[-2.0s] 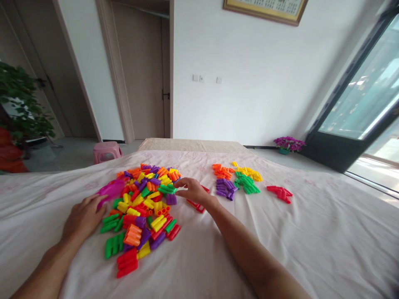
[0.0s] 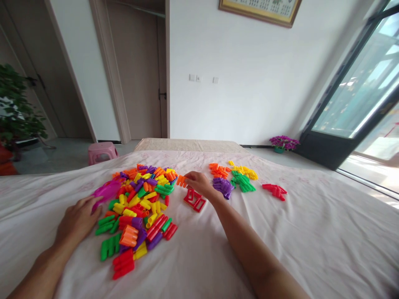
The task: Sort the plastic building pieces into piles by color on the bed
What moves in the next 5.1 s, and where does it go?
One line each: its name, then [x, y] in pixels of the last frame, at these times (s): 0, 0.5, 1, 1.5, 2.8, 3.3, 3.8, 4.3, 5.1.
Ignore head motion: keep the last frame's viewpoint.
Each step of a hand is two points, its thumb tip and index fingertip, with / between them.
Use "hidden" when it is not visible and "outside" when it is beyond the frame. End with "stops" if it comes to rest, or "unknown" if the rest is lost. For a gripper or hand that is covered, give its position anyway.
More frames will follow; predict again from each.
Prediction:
long red tube piece: [156, 228] [156, 228] [156, 228] [159, 221] [175, 189] [190, 174] [249, 173] [253, 177] [260, 187]

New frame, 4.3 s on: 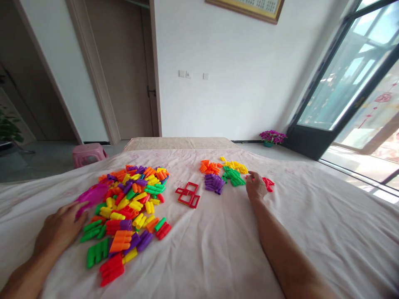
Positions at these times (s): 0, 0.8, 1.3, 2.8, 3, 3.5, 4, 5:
long red tube piece: [243, 171] [249, 181] stops
short red double-tube piece: [163, 231] [161, 230] [207, 179] [265, 189] stops
orange double-tube piece: [152, 224] [152, 224] [152, 224] hidden [151, 226] [195, 175] [196, 175] [200, 175]
right hand: [252, 177]/[250, 173] [155, 245]/[161, 228] [203, 179]/[203, 179] [152, 230]/[144, 229] [152, 230]/[150, 224] [194, 178]/[192, 172] [197, 178]/[191, 175] [153, 217]/[145, 209]

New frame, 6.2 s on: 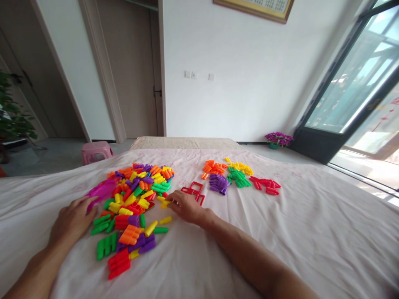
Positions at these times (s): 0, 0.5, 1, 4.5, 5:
yellow tube piece: [165, 202] [232, 162] hidden hidden hidden
yellow single peg: [165, 221] [165, 221] [165, 221] [165, 221] [195, 176]
right hand: [170, 205]/[166, 203] [229, 163]/[231, 163] [239, 168]/[239, 161] [169, 213]/[165, 208] [194, 180]/[193, 179]

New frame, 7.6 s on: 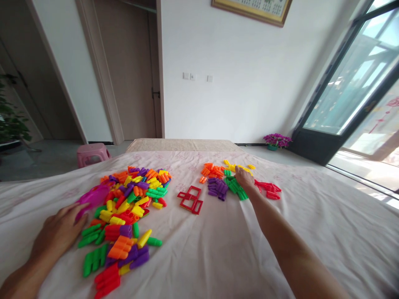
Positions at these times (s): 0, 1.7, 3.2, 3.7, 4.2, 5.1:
green multi-tube piece: [157, 192] [157, 192] [185, 188] [186, 187] [229, 171] hidden
right hand: [236, 171]/[236, 170] [166, 193]/[161, 185] [182, 187]/[186, 190] [186, 184]/[188, 189] [231, 173]/[231, 172] [198, 184]/[192, 181]

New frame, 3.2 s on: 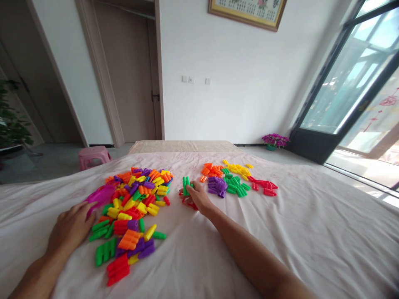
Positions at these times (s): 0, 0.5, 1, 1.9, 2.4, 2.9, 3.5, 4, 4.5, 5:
green multi-tube piece: [186, 186] [187, 185] [227, 170] hidden hidden hidden hidden hidden hidden hidden
red single peg: [166, 200] [166, 200] [166, 200] [166, 200] [171, 198] [176, 196] [174, 198] [174, 199] [227, 168] hidden
right hand: [184, 185]/[187, 188] [187, 182]/[189, 187] [229, 171]/[230, 171] [198, 182]/[193, 180] [164, 216]/[157, 205] [185, 195]/[175, 192] [176, 204]/[171, 196] [180, 202]/[173, 202] [230, 167]/[229, 166] [247, 172]/[251, 171]

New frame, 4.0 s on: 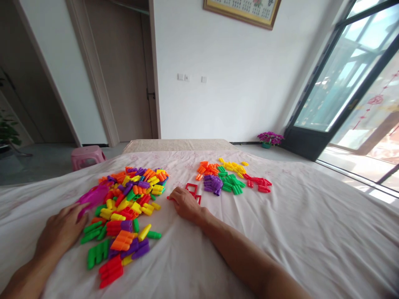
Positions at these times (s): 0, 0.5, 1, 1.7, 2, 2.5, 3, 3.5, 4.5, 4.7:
red single peg: [170, 198] [223, 166] hidden hidden hidden hidden hidden hidden hidden hidden
small yellow peg: [156, 206] [156, 206] [156, 206] [156, 206] [172, 191] [188, 176] hidden hidden hidden hidden
left hand: [85, 212]/[84, 206] [85, 213]/[85, 208] [85, 213]/[83, 207] [85, 212]/[86, 205] [85, 211]/[86, 205] [85, 212]/[85, 206] [86, 212]/[85, 207] [85, 214]/[87, 206] [98, 206]/[102, 197] [121, 215]/[125, 201]
right hand: [175, 200]/[169, 201] [225, 165]/[225, 164] [242, 169]/[246, 169] [166, 204]/[159, 198] [157, 214]/[154, 213] [188, 178]/[185, 173] [226, 165]/[231, 163] [229, 166]/[233, 165] [161, 208]/[157, 198] [163, 206]/[158, 199]

